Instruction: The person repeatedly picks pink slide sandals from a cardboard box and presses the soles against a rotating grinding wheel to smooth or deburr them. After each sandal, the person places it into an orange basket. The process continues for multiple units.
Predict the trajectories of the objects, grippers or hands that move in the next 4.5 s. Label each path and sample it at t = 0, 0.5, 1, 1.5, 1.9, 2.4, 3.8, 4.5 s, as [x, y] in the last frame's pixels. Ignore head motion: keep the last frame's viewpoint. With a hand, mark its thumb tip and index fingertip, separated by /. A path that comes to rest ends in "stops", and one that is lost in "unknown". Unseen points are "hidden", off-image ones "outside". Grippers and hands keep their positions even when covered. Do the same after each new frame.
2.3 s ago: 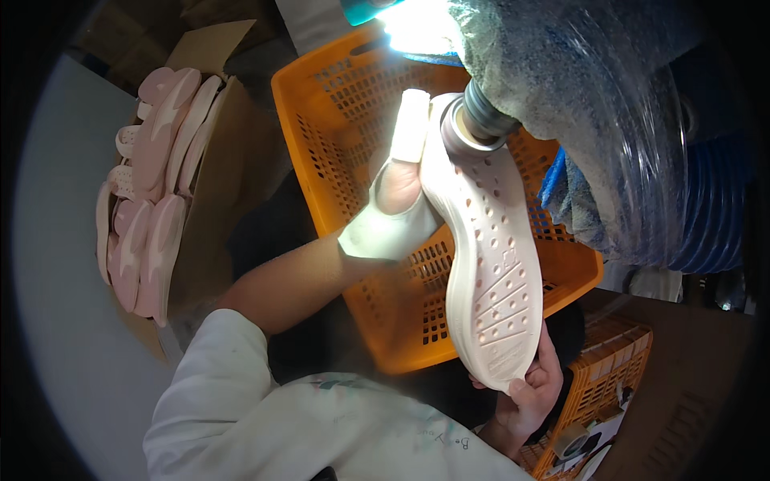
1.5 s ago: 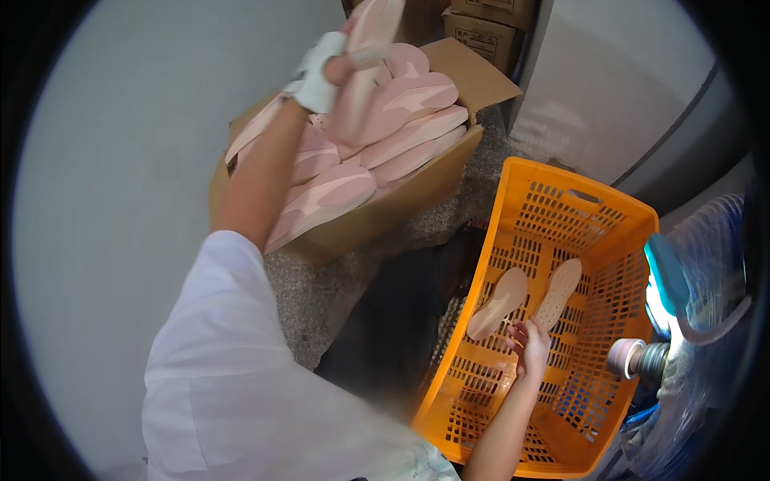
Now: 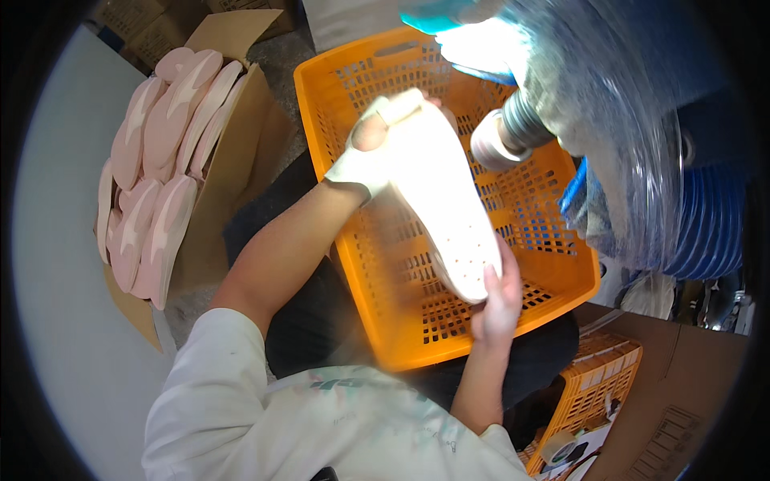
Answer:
pink sandal sole: [445, 198] [491, 192] [519, 223] [515, 229] [522, 233] [516, 238] [480, 174] [498, 231]
left hand: [411, 100]/[427, 105] [406, 69]/[458, 72] [450, 109]/[509, 118] [468, 116]/[509, 121] [457, 136]/[520, 126] [466, 146]/[519, 130] [461, 106]/[488, 94] [464, 117]/[495, 114]
right hand: [487, 268]/[500, 237] [546, 249]/[546, 226] [562, 217]/[565, 187] [553, 230]/[559, 203] [567, 250]/[564, 229] [550, 259]/[550, 235] [540, 156]/[537, 131] [487, 345]/[516, 299]

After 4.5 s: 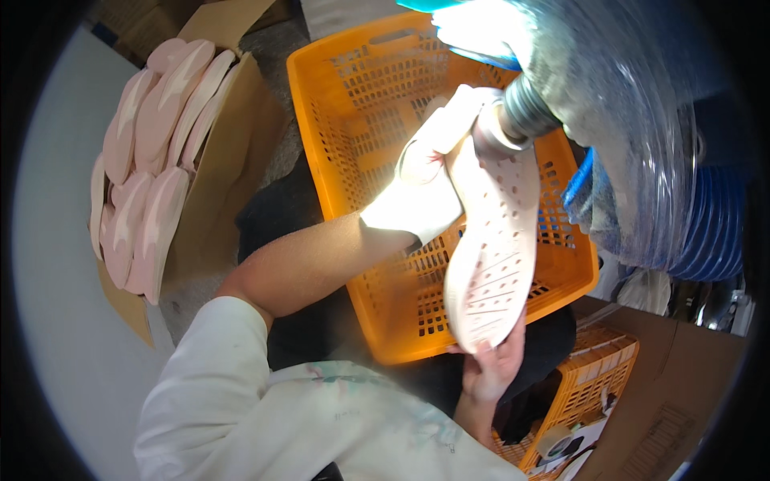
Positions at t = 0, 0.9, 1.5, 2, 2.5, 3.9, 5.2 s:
pink sandal sole: [496, 222] [469, 120] [443, 117] [474, 217] [486, 177] [228, 64] [187, 112]
pink sandal sole: [427, 120] [427, 120] [427, 120] [427, 120] [427, 120] [427, 120] [425, 151]
left hand: [462, 104]/[495, 102] [449, 52]/[466, 60] [422, 69]/[442, 77] [389, 84]/[457, 95] [383, 38]/[453, 45] [249, 40]/[262, 12] [350, 41]/[351, 42]
right hand: [484, 339]/[513, 292] [513, 185]/[507, 143] [468, 192]/[485, 156] [490, 350]/[521, 291] [529, 299]/[525, 236] [453, 190]/[447, 171] [427, 189]/[428, 196]

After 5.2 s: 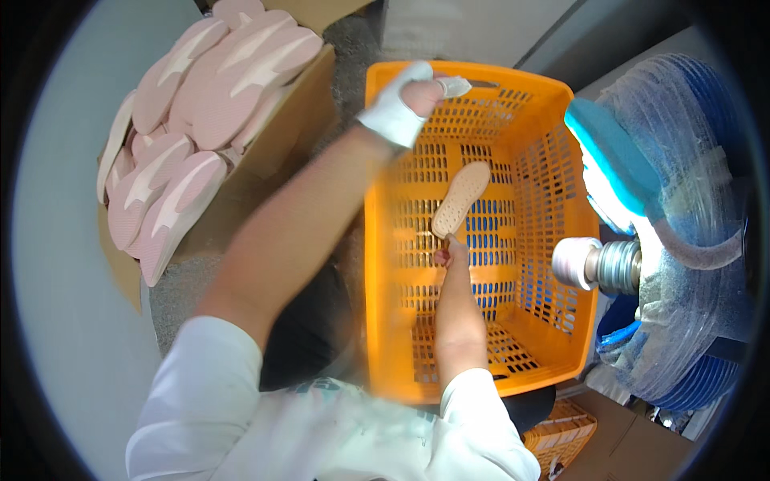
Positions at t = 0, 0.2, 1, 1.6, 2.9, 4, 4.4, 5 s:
pink sandal sole: [461, 200] [460, 199] [536, 295] [523, 293] [539, 315] [521, 284] [532, 251] [556, 300]
left hand: [457, 86]/[451, 83] [453, 109]/[447, 113] [534, 170]/[562, 196] [552, 260]/[570, 217] [537, 239]/[564, 221] [537, 220]/[558, 218] [569, 196]/[589, 175] [557, 206]/[579, 214]
right hand: [448, 233]/[446, 240] [447, 221]/[439, 225] [555, 352]/[561, 333] [540, 304]/[542, 271] [572, 323]/[581, 302] [563, 265]/[571, 246] [578, 232]/[582, 211] [545, 368]/[562, 348]

